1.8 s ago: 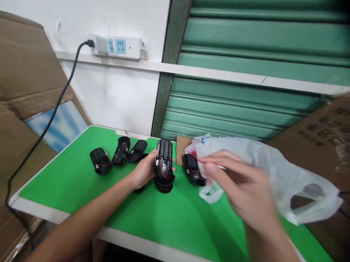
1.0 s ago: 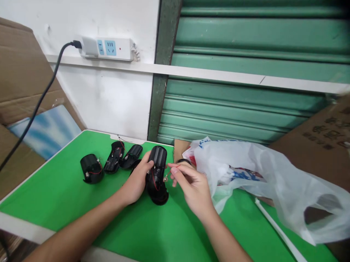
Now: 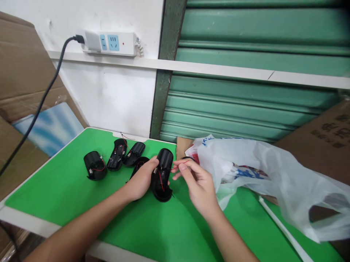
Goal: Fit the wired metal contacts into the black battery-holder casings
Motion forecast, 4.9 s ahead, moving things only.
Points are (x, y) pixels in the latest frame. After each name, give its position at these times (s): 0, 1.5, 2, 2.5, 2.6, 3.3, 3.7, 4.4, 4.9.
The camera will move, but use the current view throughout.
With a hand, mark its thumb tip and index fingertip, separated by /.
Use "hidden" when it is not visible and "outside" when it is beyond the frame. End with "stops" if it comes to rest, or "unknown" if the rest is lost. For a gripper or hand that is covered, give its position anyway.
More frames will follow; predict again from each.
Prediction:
metal contact with red wire: (162, 175) (164, 179) (164, 180) (164, 181) (164, 181) (164, 182) (171, 175) (176, 181) (176, 185)
left hand: (163, 156)/(168, 163) (164, 157)/(171, 162) (162, 158)/(172, 163) (164, 164)/(168, 160) (163, 164)/(168, 161) (164, 164)/(173, 162) (167, 168)/(167, 152) (169, 170)/(170, 157) (170, 173)/(170, 156)
right hand: (180, 163)/(172, 166) (173, 170)/(168, 170) (173, 171)/(167, 172) (171, 172)/(165, 173) (171, 172)/(165, 172) (171, 173)/(166, 177) (175, 173)/(169, 167) (172, 170)/(169, 162) (172, 172)/(167, 161)

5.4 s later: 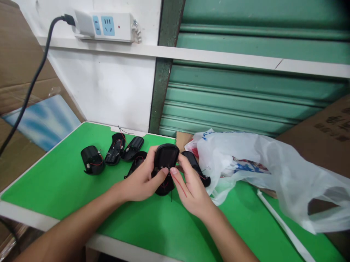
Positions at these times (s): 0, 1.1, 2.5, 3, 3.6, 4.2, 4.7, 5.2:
metal contact with red wire: (176, 178) (178, 177) (166, 175) (167, 176) (167, 175) (174, 176) stops
left hand: (169, 168)/(169, 150) (169, 166)/(170, 154) (164, 160)/(163, 144) (163, 161)/(162, 144) (163, 166)/(165, 143) (168, 164)/(169, 155) (169, 164)/(168, 146) (167, 164)/(165, 145)
right hand: (170, 168)/(166, 155) (171, 167)/(166, 151) (172, 166)/(170, 168) (173, 169)/(170, 173) (172, 168)/(168, 170) (171, 165)/(169, 152) (172, 165)/(171, 151) (171, 164)/(171, 148)

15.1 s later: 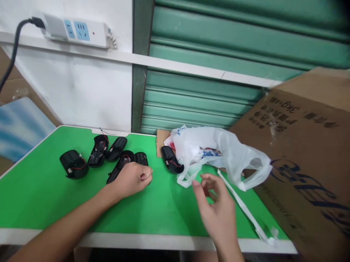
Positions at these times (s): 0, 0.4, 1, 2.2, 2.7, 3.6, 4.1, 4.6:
metal contact with red wire: hidden hidden hidden (163, 152) (156, 164) (154, 167) stops
left hand: (149, 174)/(139, 178) (154, 176)/(156, 172) (151, 176)/(148, 175) (155, 181)/(151, 172) (154, 178)/(151, 171) (139, 163)/(144, 160) (141, 162)/(144, 160) (136, 163)/(145, 159)

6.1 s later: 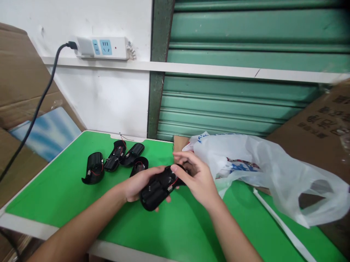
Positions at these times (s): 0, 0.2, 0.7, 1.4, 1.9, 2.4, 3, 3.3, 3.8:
black battery-holder casing: (160, 188) (161, 180) (161, 176) (160, 166) (162, 159) (158, 183) (162, 181) (162, 182) (160, 179)
metal contact with red wire: (172, 178) (172, 178) (172, 178) hidden hidden hidden (173, 166) (170, 166) (170, 168)
left hand: (166, 167)/(175, 178) (163, 162)/(171, 163) (157, 158)/(170, 161) (156, 158)/(160, 153) (149, 156)/(152, 141) (161, 158)/(172, 181) (162, 159)/(171, 166) (162, 159)/(171, 165) (160, 155)/(168, 172)
right hand: (173, 164)/(173, 159) (178, 167)/(177, 169) (177, 167)/(177, 162) (154, 183)/(153, 183) (161, 179)/(162, 158) (172, 177)/(166, 153) (165, 166)/(169, 167) (166, 167)/(162, 160) (167, 170)/(167, 163)

